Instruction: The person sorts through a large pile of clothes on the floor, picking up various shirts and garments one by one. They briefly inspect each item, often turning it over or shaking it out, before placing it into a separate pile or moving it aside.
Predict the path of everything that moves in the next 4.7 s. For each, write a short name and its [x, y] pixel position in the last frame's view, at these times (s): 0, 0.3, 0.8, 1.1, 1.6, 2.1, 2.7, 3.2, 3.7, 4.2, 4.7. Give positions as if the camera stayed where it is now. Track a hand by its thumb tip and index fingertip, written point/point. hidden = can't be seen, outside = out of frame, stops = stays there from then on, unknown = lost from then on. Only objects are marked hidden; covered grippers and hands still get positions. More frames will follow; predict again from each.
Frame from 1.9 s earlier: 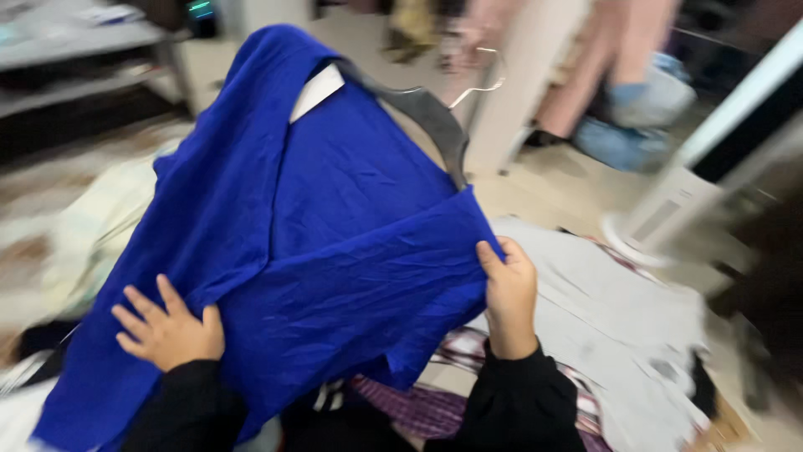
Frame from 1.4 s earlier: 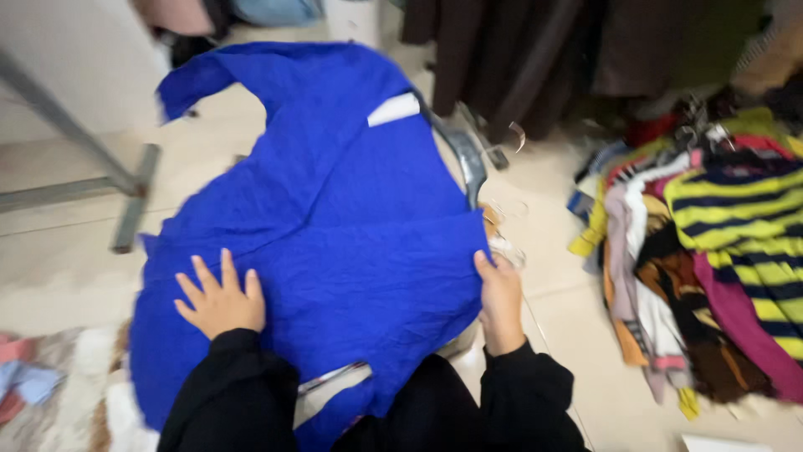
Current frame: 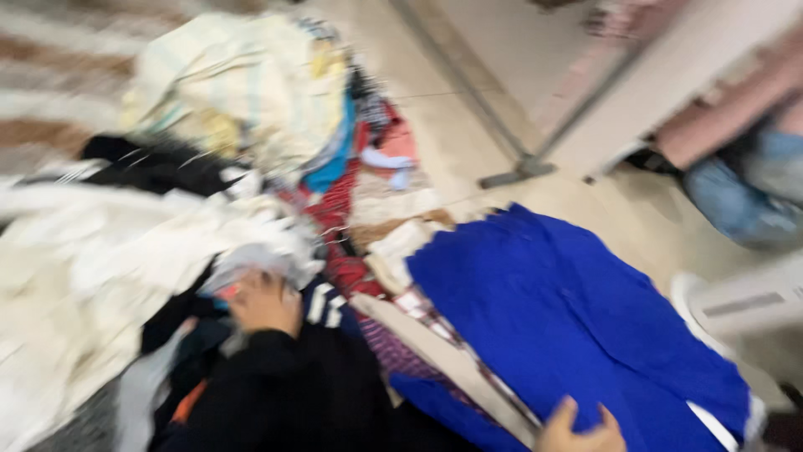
sheer white tie-front cardigan on hanger: [176, 239] [176, 239] [164, 237] [169, 236] [165, 210] [314, 183] [601, 341] [578, 402] [659, 350] stops
cream lace-back cardigan on hanger: [88, 295] [88, 295] [88, 295] [88, 295] [88, 295] [88, 295] [88, 295] [88, 295] [88, 295] [88, 295] [135, 253]
left hand: [297, 303]/[283, 277] [91, 311]/[37, 294] [81, 320]/[48, 306] [77, 317]/[45, 304] [80, 319]/[47, 304] [185, 286]/[145, 267] [539, 371]/[549, 331] [571, 446]/[571, 408] [494, 373]/[500, 338] [88, 310]/[40, 294] [80, 331]/[43, 303]

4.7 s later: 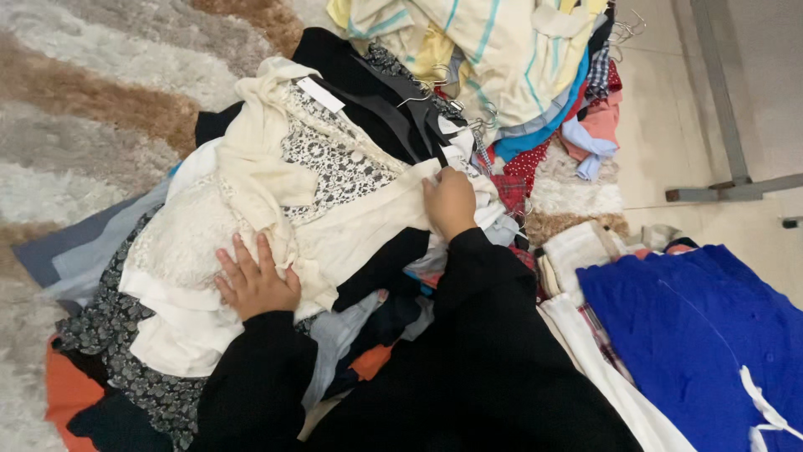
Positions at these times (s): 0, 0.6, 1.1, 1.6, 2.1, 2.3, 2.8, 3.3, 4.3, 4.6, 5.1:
cream lace-back cardigan on hanger: [326, 188] [415, 147] outside outside outside [694, 417] stops
black knit top on hanger: [358, 88] [358, 88] [358, 88] [358, 88] [358, 88] [358, 88] [358, 88] [316, 159] [696, 289] outside outside
left hand: [288, 274]/[262, 241] [321, 253]/[292, 234] [709, 330]/[696, 277] [696, 441]/[728, 416] [673, 409]/[685, 377] [531, 305]/[543, 278] [279, 251]/[254, 222] [271, 254]/[251, 226] [630, 346]/[644, 298] outside outside
right hand: [428, 189]/[441, 187] [542, 248]/[554, 249] outside outside outside outside [496, 278]/[518, 266] [397, 173]/[410, 172] outside outside outside

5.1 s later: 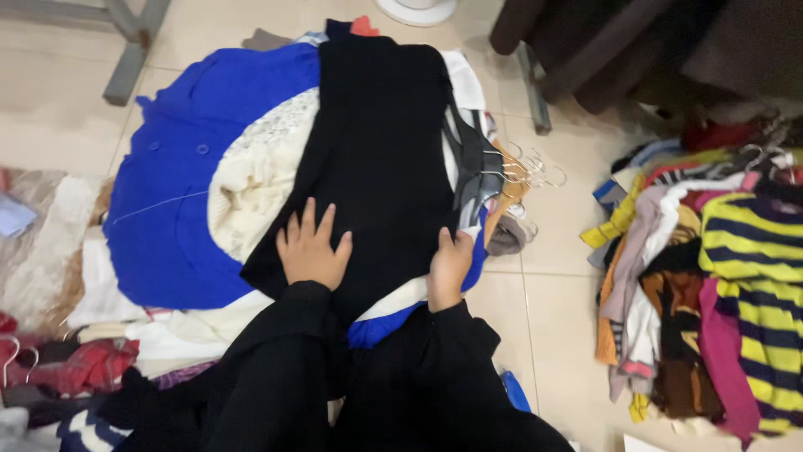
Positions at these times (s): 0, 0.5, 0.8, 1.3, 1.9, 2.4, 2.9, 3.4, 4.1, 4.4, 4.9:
black knit top on hanger: [376, 176] [357, 197] [357, 197] [357, 197] [357, 197] [357, 197] [357, 197] [357, 197] [357, 197] [357, 197] hidden
white lace button-up cardigan on hanger: outside outside outside outside outside outside [283, 155] [294, 181] [287, 145] stops
left hand: [349, 242]/[333, 215] [106, 375]/[89, 357] outside outside outside outside [241, 248]/[207, 212] [315, 249]/[297, 218] outside outside outside
right hand: [449, 235]/[456, 237] [369, 250]/[396, 244] [51, 406]/[64, 371] outside outside outside [433, 252]/[430, 264] [442, 264]/[442, 271] [233, 351]/[260, 316] outside outside

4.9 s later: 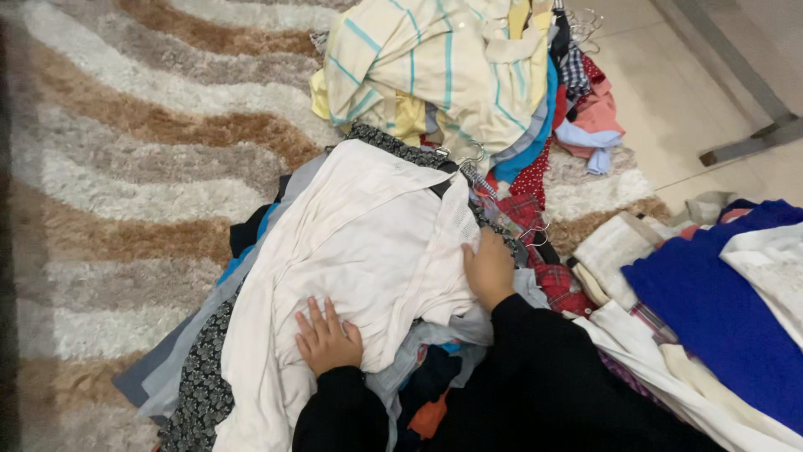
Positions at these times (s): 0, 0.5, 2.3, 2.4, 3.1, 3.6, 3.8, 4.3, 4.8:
off-white open cardigan on hanger: [351, 264] [356, 267] [699, 232] [784, 293] [755, 327] [741, 313] stops
black floral-print dress on hanger: [201, 383] [201, 383] [201, 383] [201, 383] [201, 383] [201, 383] [201, 383] [201, 383] [334, 243]
left hand: [345, 329]/[328, 304] [345, 333]/[329, 309] [619, 270]/[614, 240] [728, 296]/[742, 251] outside [660, 313]/[663, 283] [455, 276]/[455, 273] [339, 329]/[316, 303] [334, 330]/[313, 305]
right hand: [466, 253]/[482, 241] [469, 272]/[469, 276] outside outside outside outside outside [466, 254]/[472, 242] [452, 250]/[470, 249]

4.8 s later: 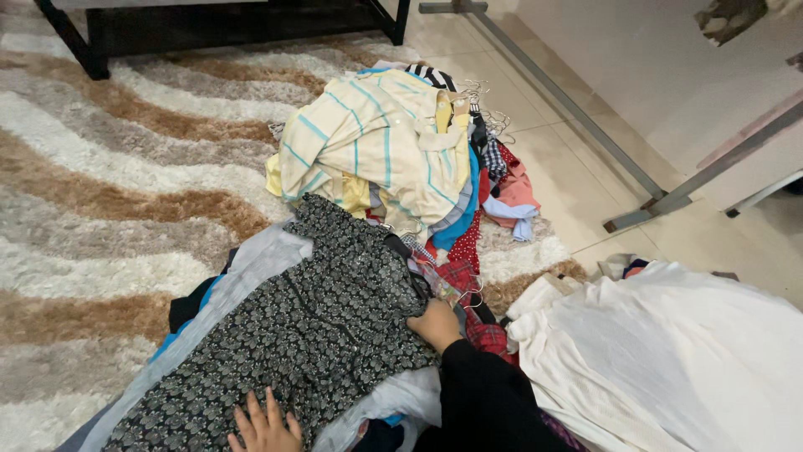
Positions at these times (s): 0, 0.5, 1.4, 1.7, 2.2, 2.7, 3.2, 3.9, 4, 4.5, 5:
black floral-print dress on hanger: [295, 326] [301, 342] [361, 290] [594, 248] [754, 420] [694, 404] stops
light gray button-up blouse on hanger: [245, 276] [245, 276] [245, 276] [245, 276] [245, 276] [245, 276] [245, 276] [245, 276] [241, 408] [246, 405] [407, 285]
left hand: [291, 423]/[268, 396] [288, 426]/[267, 399] [311, 406]/[284, 387] [484, 327]/[458, 298] outside outside [334, 412]/[302, 389] outside outside outside [378, 385]/[355, 355]
right hand: [412, 327]/[430, 325] [425, 323]/[434, 333] [526, 334]/[520, 324] outside outside outside outside [390, 350]/[404, 351] [386, 349]/[402, 355] [390, 377]/[399, 362] [642, 438]/[655, 418]

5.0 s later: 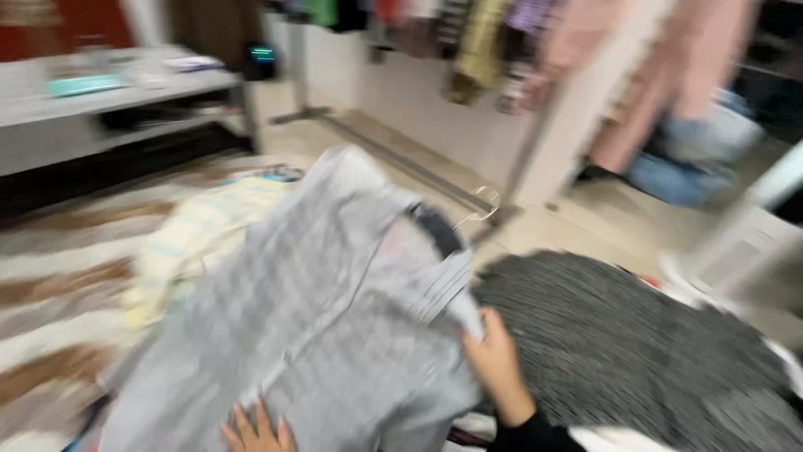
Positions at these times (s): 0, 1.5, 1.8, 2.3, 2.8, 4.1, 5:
light gray button-up blouse on hanger: [307, 326] [599, 335] stops
pink and lavender floral shirt on hanger: [206, 331] [206, 331] [206, 331] [219, 426] [233, 390] [512, 291] [552, 315]
left hand: [296, 415]/[268, 397] [279, 437]/[239, 426] outside outside outside [517, 330]/[504, 308] outside
right hand: [470, 347]/[475, 332] [528, 383]/[548, 369] [373, 404]/[380, 383] [324, 373]/[333, 378] [347, 353]/[362, 362] [692, 375]/[689, 384] [345, 381]/[351, 363]

